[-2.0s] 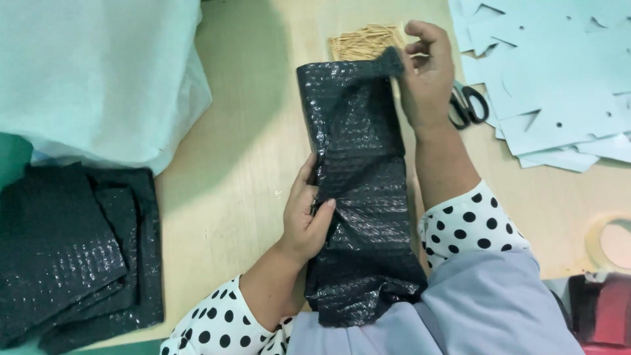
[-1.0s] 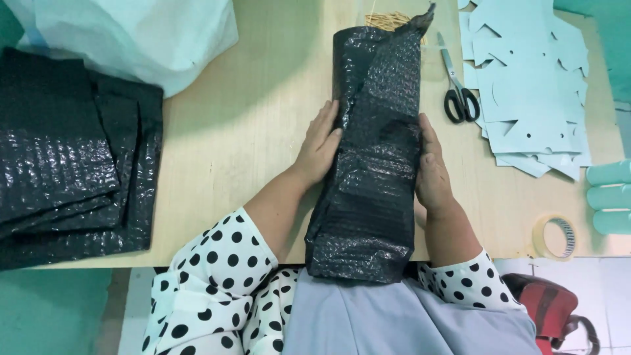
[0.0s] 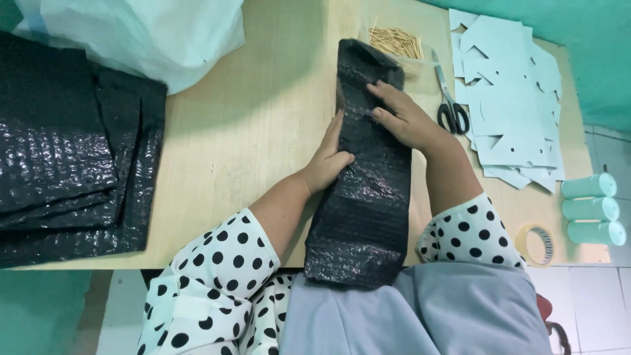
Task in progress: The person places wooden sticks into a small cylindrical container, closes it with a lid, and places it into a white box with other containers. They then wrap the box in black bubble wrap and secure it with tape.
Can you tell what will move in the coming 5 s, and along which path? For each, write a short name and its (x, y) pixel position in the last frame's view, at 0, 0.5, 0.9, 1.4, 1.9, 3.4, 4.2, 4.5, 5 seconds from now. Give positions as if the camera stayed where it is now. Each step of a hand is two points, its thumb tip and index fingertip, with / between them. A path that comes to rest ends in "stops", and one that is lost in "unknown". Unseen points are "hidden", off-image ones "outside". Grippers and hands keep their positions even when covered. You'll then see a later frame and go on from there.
black bubble wrap package: (365, 168) (361, 157) (363, 170) (369, 180) (373, 188) (378, 190) (380, 190) (382, 190) (385, 193)
left hand: (354, 157)/(350, 108) (356, 153)/(350, 111) (354, 145)/(354, 104) (344, 181)/(354, 186) (344, 187)/(353, 190) (331, 191)/(358, 186) (353, 192)/(359, 186) (367, 188)/(362, 189) (365, 186)/(364, 189)
right hand: (373, 111)/(367, 86) (391, 113)/(380, 89) (363, 185)/(363, 141) (366, 182)/(370, 140) (367, 291)/(377, 259) (359, 266)/(354, 264) (418, 269)/(419, 257) (416, 245)/(401, 243) (433, 256)/(421, 243)

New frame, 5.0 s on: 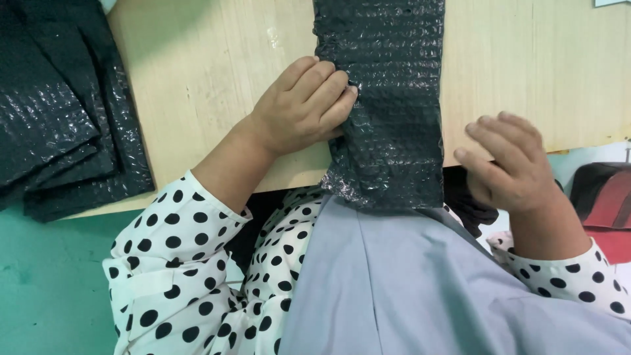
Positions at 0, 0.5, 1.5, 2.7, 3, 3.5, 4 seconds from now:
black bubble wrap package: (383, 94) (381, 94) (388, 89) (370, 28) (366, 22) (366, 16) (368, 47)
left hand: (350, 89)/(349, 94) (341, 94)/(351, 104) (356, 101)/(354, 102) (357, 140)/(339, 125) (355, 133)/(335, 120) (342, 90)/(325, 92) (331, 132)/(324, 108)
right hand: (470, 170)/(451, 154) (410, 165)/(399, 163) (436, 171)/(412, 161) (413, 74)/(415, 79) (413, 64)/(411, 72) (404, 47)/(423, 45) (401, 91)/(420, 71)

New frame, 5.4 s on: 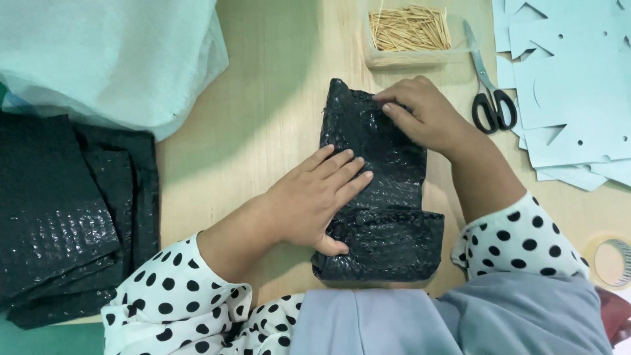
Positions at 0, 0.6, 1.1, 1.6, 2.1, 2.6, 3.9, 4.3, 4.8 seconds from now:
black bubble wrap package: (378, 185) (377, 183) (375, 182) (377, 183) (378, 184) (377, 184) (379, 181) (381, 210) (367, 219)
left hand: (349, 253)/(370, 175) (350, 254)/(368, 173) (351, 253)/(367, 169) (352, 253)/(367, 170) (353, 253)/(362, 169) (354, 252)/(361, 169) (351, 239)/(358, 171) (350, 233)/(353, 173) (341, 226)/(346, 180)
right hand: (383, 107)/(374, 98) (358, 88)/(361, 84) (405, 113)/(396, 115) (430, 138)/(414, 129) (387, 118)/(377, 105) (383, 128)/(398, 104) (380, 120)/(390, 110) (398, 179)/(400, 175) (396, 247)/(378, 186)

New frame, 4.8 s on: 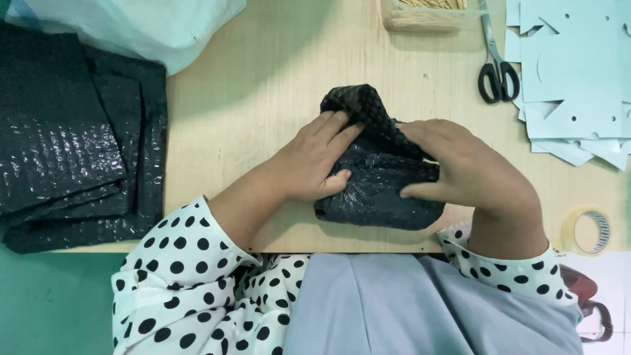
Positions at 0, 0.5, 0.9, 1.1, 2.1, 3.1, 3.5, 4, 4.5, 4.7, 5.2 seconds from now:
black bubble wrap package: (377, 166) (377, 170) (381, 175) (386, 179) (385, 176) (395, 176) (391, 179) (403, 186) (397, 184) stops
left hand: (350, 173)/(359, 128) (359, 179)/(368, 75) (357, 175)/(365, 138) (366, 186)/(361, 153) (371, 186)/(389, 151) (386, 240)/(403, 173) (373, 225)/(395, 179) (371, 218)/(395, 183) (373, 216)/(391, 182) stops
right hand: (402, 193)/(392, 132) (397, 176)/(396, 141) (397, 174)/(400, 158) (400, 176)/(404, 169) (408, 206)/(414, 153) (416, 185)/(414, 180) (414, 183)/(415, 179) (427, 206)/(427, 181) (481, 278)/(480, 271) (506, 271)/(519, 271) (496, 256)/(516, 259)

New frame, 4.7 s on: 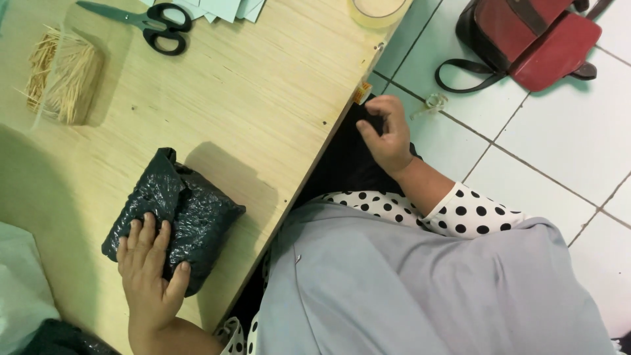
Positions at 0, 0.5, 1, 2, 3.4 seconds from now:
black bubble wrap package: (174, 219) (171, 223) (168, 223) (147, 227) (146, 245)
small yellow tape roll: (363, 93) (369, 103) (386, 109) (355, 173) (161, 220)
left hand: (183, 260)/(167, 224) (181, 263)/(165, 227) (183, 263)/(166, 227) (174, 265)/(154, 230) (143, 231)/(145, 229)
right hand: (358, 123)/(365, 109) (359, 109)/(370, 91) (378, 114)/(385, 95) (361, 180)/(344, 163) (175, 216)/(146, 211)

